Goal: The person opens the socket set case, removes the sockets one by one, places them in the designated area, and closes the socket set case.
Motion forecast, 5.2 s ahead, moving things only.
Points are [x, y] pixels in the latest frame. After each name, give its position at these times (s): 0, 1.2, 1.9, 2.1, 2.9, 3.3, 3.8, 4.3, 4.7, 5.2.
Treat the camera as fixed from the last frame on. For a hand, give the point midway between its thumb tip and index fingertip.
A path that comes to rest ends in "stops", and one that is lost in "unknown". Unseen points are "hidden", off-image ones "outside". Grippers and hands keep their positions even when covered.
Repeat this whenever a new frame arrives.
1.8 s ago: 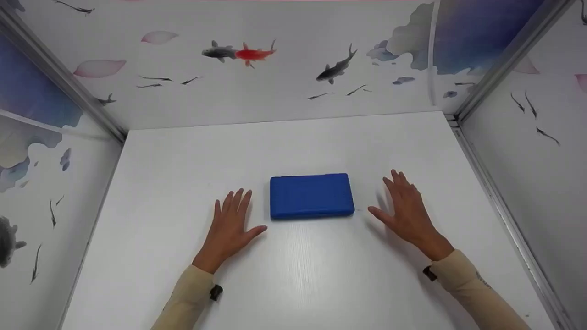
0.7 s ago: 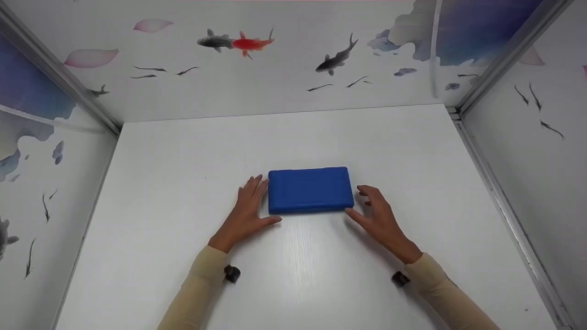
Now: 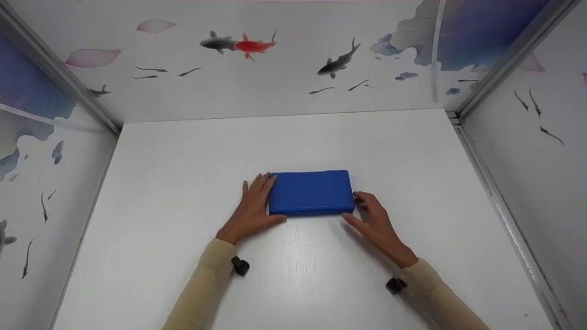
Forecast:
right hand: [351, 205] [348, 207] [340, 208] [345, 205] [327, 220] [319, 218] stops

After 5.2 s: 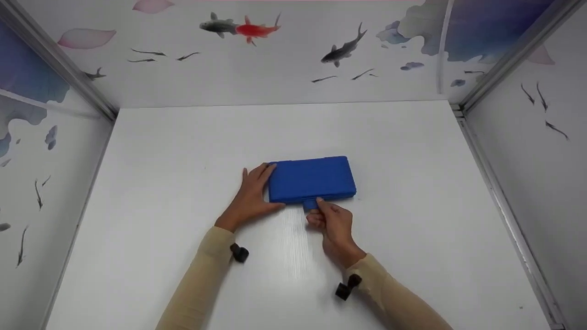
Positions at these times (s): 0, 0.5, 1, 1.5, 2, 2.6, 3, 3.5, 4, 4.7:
left hand: [285, 185] [283, 184] [281, 183] [281, 183] [280, 177] [280, 176] [279, 174] [279, 172] [281, 180] [280, 182]
right hand: [319, 205] [318, 210] [319, 206] [320, 202] [320, 202] [353, 194] [366, 180] [360, 175] [362, 168] [361, 153]

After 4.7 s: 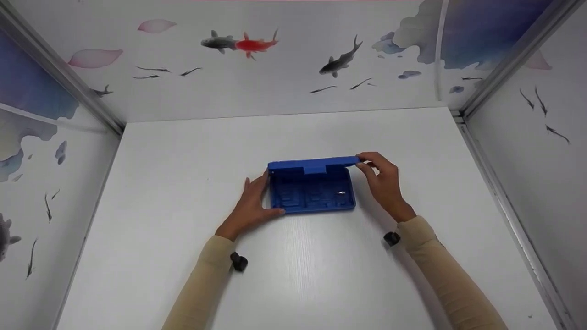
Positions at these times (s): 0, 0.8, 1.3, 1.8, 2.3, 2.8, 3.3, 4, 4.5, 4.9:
right hand: [361, 161] [358, 147] [354, 145] [352, 143] [351, 147] [350, 151] [350, 153] [342, 179] [344, 203] [345, 204]

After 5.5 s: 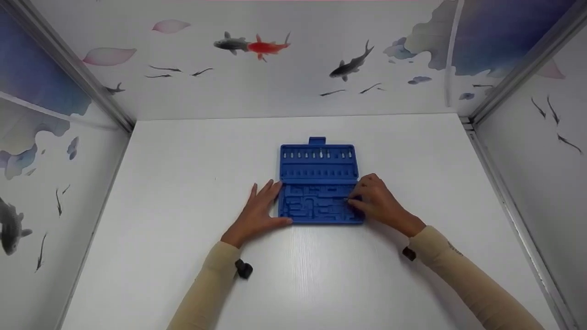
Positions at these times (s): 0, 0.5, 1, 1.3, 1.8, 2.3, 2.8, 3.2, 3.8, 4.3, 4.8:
small metal bit socket: [348, 200] [374, 180] stops
right hand: [353, 202] [377, 184] [381, 182] [379, 179] [362, 166] [351, 156] stops

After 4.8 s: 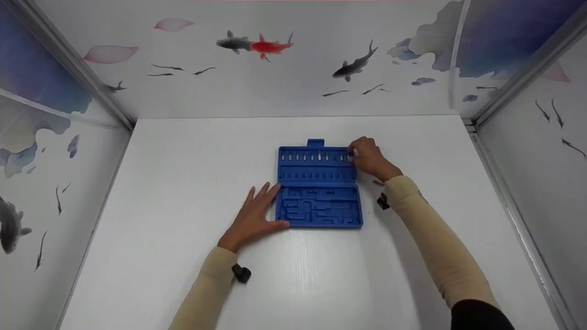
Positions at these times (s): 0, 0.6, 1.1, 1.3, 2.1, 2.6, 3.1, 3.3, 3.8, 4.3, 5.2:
small metal bit socket: [349, 156] [350, 156] [350, 156] [351, 156] [351, 155] [351, 151] [371, 160] [377, 167] [377, 176] [377, 176] hidden
right hand: [352, 157] [353, 157] [353, 159] [352, 158] [353, 158] [355, 153] [373, 164] [381, 171] [382, 178] [382, 176] [348, 162]

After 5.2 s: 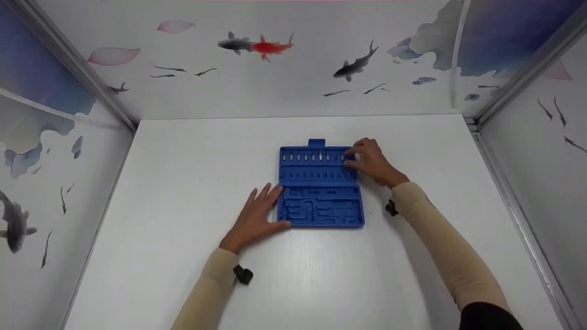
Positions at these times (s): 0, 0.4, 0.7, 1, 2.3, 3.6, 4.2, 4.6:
small metal bit socket: [343, 157] [343, 157] [343, 157] [343, 157] [344, 153] [398, 188] [392, 191] [390, 191]
right hand: [349, 162] [347, 160] [347, 159] [346, 159] [347, 154] [402, 191] [397, 193] [396, 193]

